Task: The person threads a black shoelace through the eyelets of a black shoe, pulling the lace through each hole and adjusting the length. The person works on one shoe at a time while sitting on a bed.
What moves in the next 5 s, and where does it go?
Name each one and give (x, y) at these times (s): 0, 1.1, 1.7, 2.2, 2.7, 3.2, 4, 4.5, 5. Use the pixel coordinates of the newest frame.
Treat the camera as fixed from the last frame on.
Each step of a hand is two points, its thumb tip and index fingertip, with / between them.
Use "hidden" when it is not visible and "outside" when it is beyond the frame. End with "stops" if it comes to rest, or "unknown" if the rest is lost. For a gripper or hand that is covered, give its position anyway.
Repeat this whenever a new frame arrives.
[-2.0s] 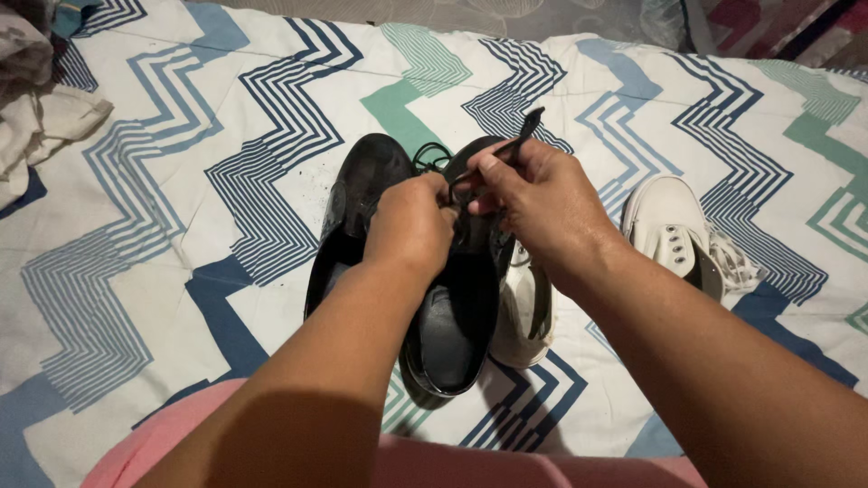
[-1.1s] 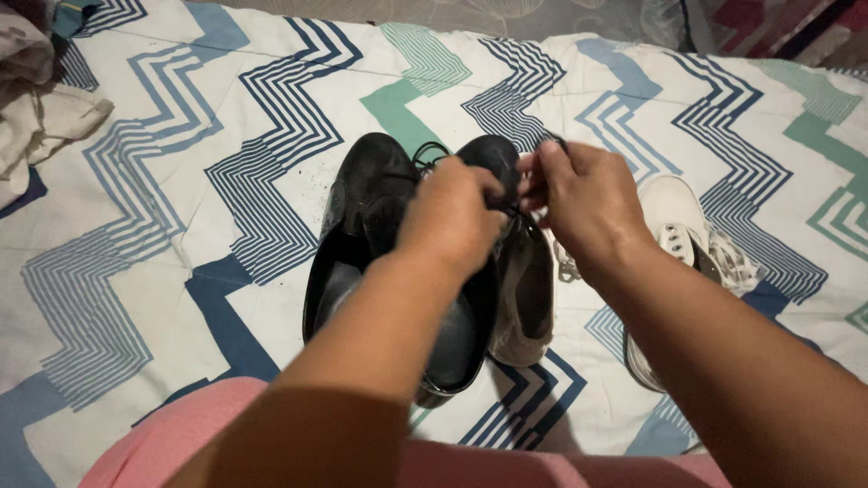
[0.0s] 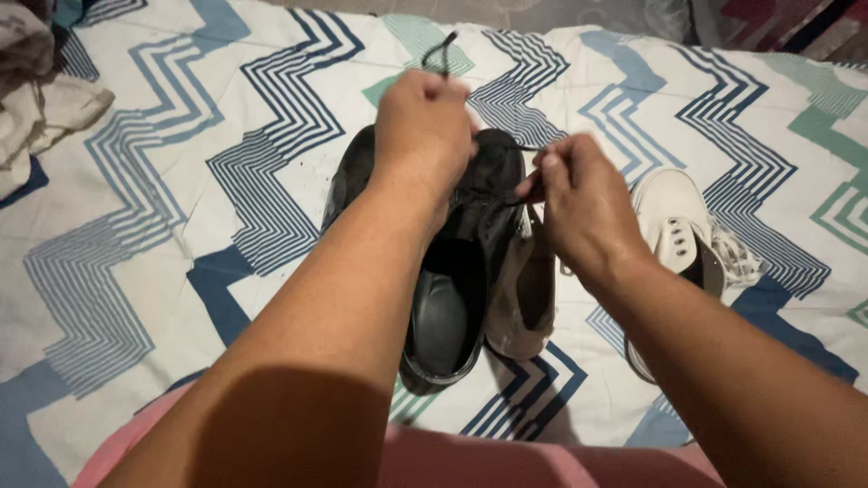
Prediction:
black leather shoe: (461, 251) (461, 251) (461, 251) (461, 251) (470, 266) (467, 260) (470, 232) (478, 220) (465, 201)
black shoelace: (509, 149) (531, 101) (466, 207) (472, 179) (527, 141) (486, 141) (520, 166) (513, 199) (498, 184)
left hand: (461, 87)/(467, 93) (539, 131)/(544, 168) (385, 131)/(405, 179) (413, 188)/(421, 193) (500, 207)/(512, 214) (472, 176)/(478, 168) (466, 242)/(452, 270) (442, 187)/(474, 183) (440, 196)/(462, 194)
right hand: (550, 159)/(541, 171) (543, 108)/(519, 124) (496, 223)/(521, 181) (487, 178)/(476, 195) (521, 151)/(508, 173) (482, 162)/(489, 222) (510, 162)/(493, 191) (487, 203)/(486, 221) (469, 191)/(475, 206)

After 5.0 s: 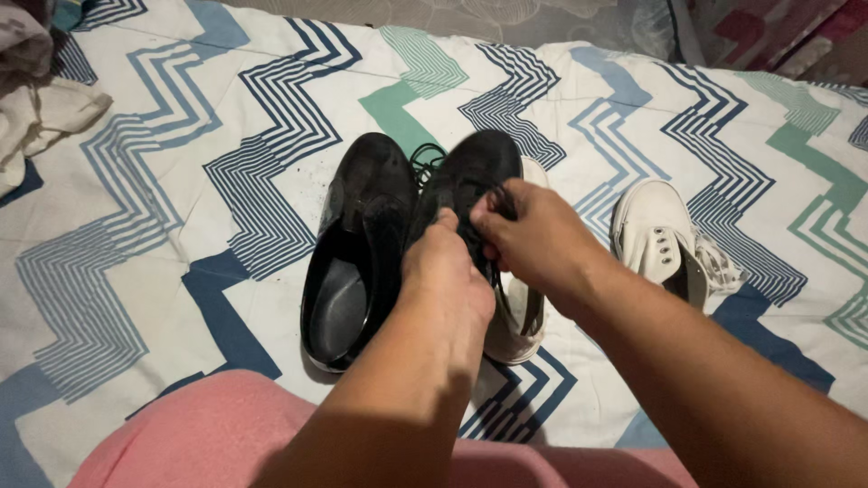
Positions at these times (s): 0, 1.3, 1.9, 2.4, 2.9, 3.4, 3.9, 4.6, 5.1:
black leather shoe: (464, 217) (222, 213) (218, 188) (181, 243) (151, 241) (196, 186) (209, 167) (191, 219) (191, 219)
black leather shoe: (357, 248) (357, 248) (357, 248) (357, 248) (357, 248) (357, 248) (357, 248) (357, 248) (300, 265)
black shoelace: (496, 203) (229, 132) (158, 74) (104, 107) (132, 155) (148, 178) stops
left hand: (439, 211)/(461, 210) (182, 196)/(198, 194) (211, 192)/(240, 193) (261, 210)/(283, 206) (184, 181)/(208, 159) (198, 190)/(225, 168) (165, 168)/(200, 158) (343, 235)/(310, 239) (318, 310)/(307, 295)
right hand: (468, 209)/(474, 224) (223, 170)/(232, 176) (168, 83)/(164, 74) (110, 126)/(108, 120) (134, 179)/(150, 155) (208, 122)/(175, 108) (265, 126)/(245, 110) (304, 180)/(297, 169) (354, 262)/(356, 233)

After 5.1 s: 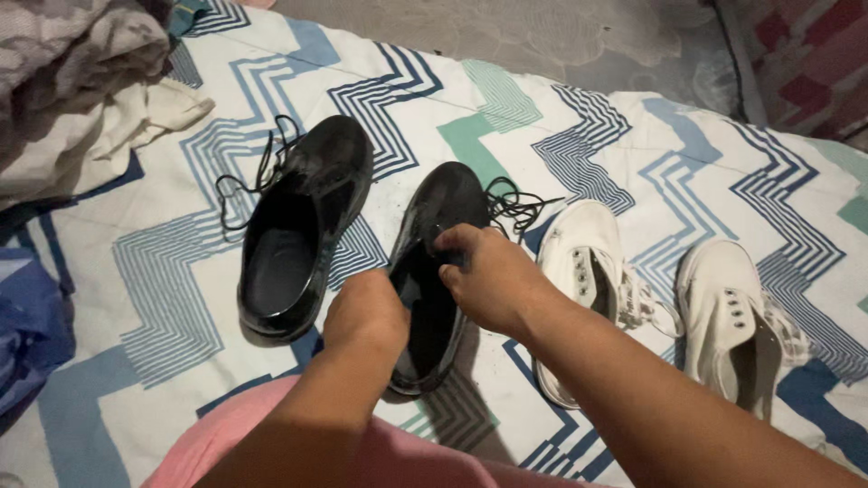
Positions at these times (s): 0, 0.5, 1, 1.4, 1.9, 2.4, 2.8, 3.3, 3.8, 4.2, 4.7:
black leather shoe: (431, 275) (422, 261) (418, 255) (429, 245) (420, 242) (422, 234) (426, 234) (443, 273) stops
black shoelace: (515, 207) (515, 207) (515, 207) (515, 207) (515, 207) (512, 198) (502, 206) (486, 247) (508, 238) (515, 260) (506, 245)
left hand: (398, 312)/(386, 296) (374, 288)/(377, 261) (384, 286)/(369, 269) (438, 260)/(420, 275) (439, 298)/(430, 292) (435, 291)/(434, 292) (443, 293)/(427, 288) (467, 259)/(465, 240) (449, 201)/(463, 224) (510, 227)/(491, 231) (483, 209)/(484, 188)
right hand: (446, 272)/(445, 244) (434, 258)/(439, 225) (426, 277)/(425, 228) (469, 308)/(480, 272) (482, 297)/(491, 234) (490, 297)/(492, 277) (490, 275)/(487, 263) (480, 234)/(475, 217) (530, 257)/(518, 272) (538, 255)/(529, 264) (540, 278)/(539, 294)

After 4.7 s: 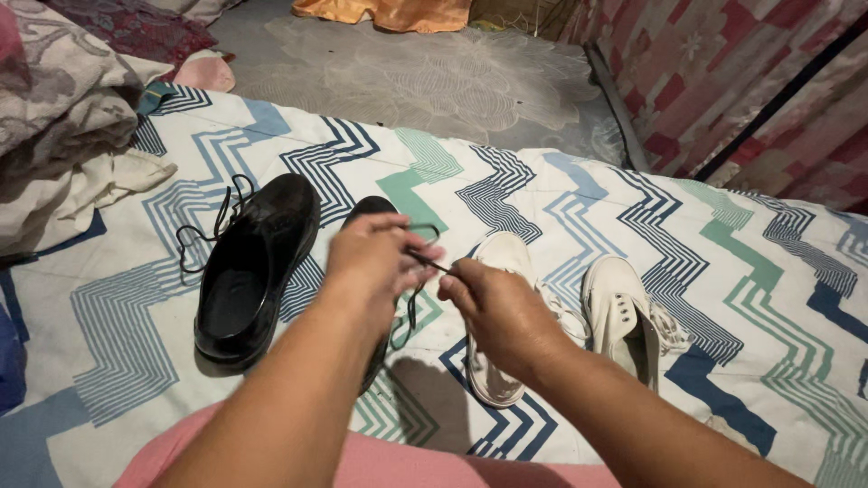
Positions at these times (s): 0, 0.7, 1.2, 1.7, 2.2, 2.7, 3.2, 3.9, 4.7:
black leather shoe: (373, 278) (373, 278) (373, 278) (373, 278) (373, 278) (373, 278) (373, 278) (327, 230) (338, 237)
black shoelace: (420, 264) (416, 299) (465, 311) (445, 341) (439, 361) (419, 354) (391, 347) (390, 328) (397, 329)
left hand: (402, 237)/(404, 221) (324, 252)/(342, 250) (423, 249)/(426, 274) (411, 231)/(426, 232) (456, 272)/(463, 286) (433, 270)/(442, 293) (392, 260)/(408, 280) (382, 258)/(359, 243) (385, 249)/(380, 246)
right hand: (445, 286)/(449, 303) (527, 277)/(513, 263) (500, 252)/(481, 230) (498, 309)/(482, 305) (459, 252)/(447, 261) (442, 261)/(431, 271) (406, 260)/(397, 273) (403, 253)/(400, 260) (396, 247)/(392, 249)

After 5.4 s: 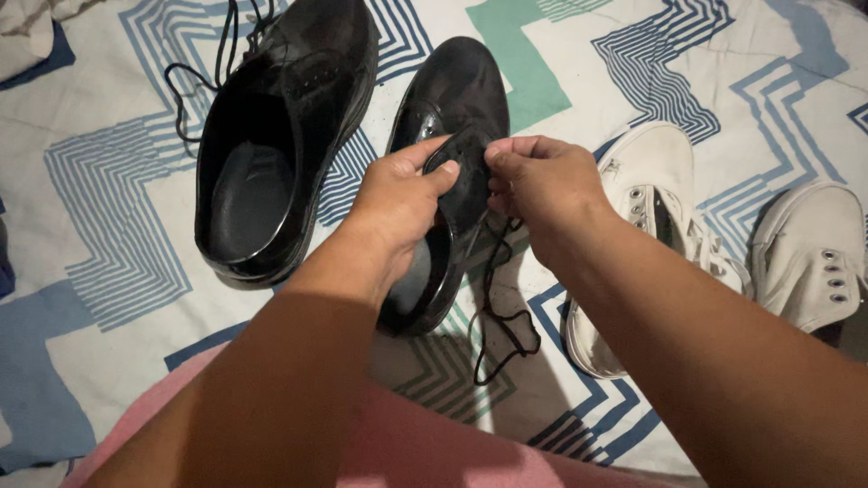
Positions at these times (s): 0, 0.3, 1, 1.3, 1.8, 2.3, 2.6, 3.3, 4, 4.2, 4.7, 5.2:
black shoelace: (500, 306) (500, 308) (500, 304) (500, 304) (495, 301) (496, 297) (498, 296) (494, 289) (492, 297) (489, 296) (489, 294) (488, 303)
left hand: (458, 164)/(465, 141) (459, 168)/(467, 138) (458, 167)/(470, 138) (459, 167)/(469, 138) (461, 166)/(469, 136) (472, 140)/(479, 146) (478, 154)/(476, 143) (480, 134)/(471, 146) (451, 121)/(447, 131) (444, 126)/(436, 123) (436, 167)/(401, 133) (401, 137)/(394, 131)
right hand: (495, 153)/(490, 157) (496, 152)/(491, 157) (498, 148)/(495, 156) (493, 142)/(489, 150) (495, 145)/(493, 143) (494, 153)/(476, 123) (498, 151)/(491, 137) (496, 144)/(486, 136) (456, 141)/(448, 129) (442, 131)/(437, 123) (433, 96)/(416, 77) (408, 90)/(408, 96)

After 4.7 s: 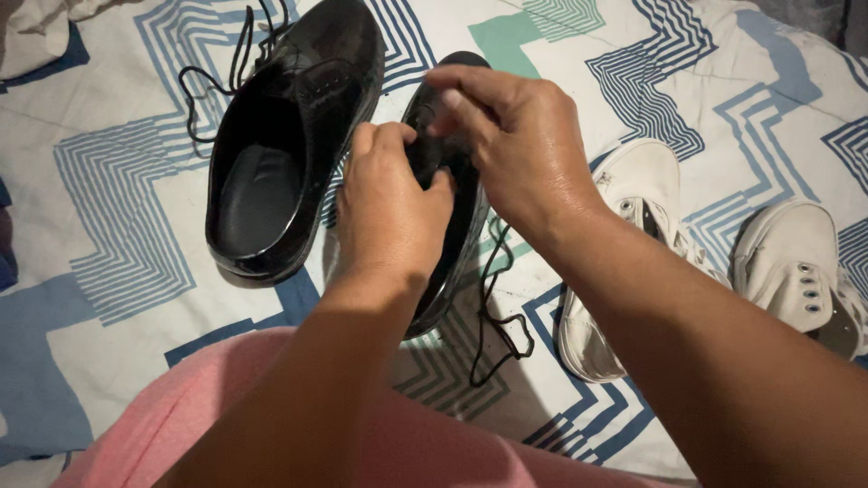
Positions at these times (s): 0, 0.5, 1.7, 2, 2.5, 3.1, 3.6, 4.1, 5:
black shoelace: (496, 301) (495, 309) (495, 319) (497, 321) (496, 320) (497, 315) (496, 316) (498, 309) (509, 279)
left hand: (445, 170)/(411, 134) (409, 138)/(402, 131) (410, 125)/(429, 119) (414, 126)/(433, 120) (435, 132)/(439, 100) (449, 141)/(451, 108) (445, 116)/(445, 118) (360, 83)/(365, 80) (419, 133)/(395, 121)
right hand: (449, 98)/(430, 78) (423, 91)/(421, 97) (452, 117)/(455, 129) (453, 114)/(457, 127) (454, 121)/(462, 126) (453, 122)/(446, 108) (467, 129)/(460, 119) (469, 149)/(457, 136) (462, 150)/(448, 137)

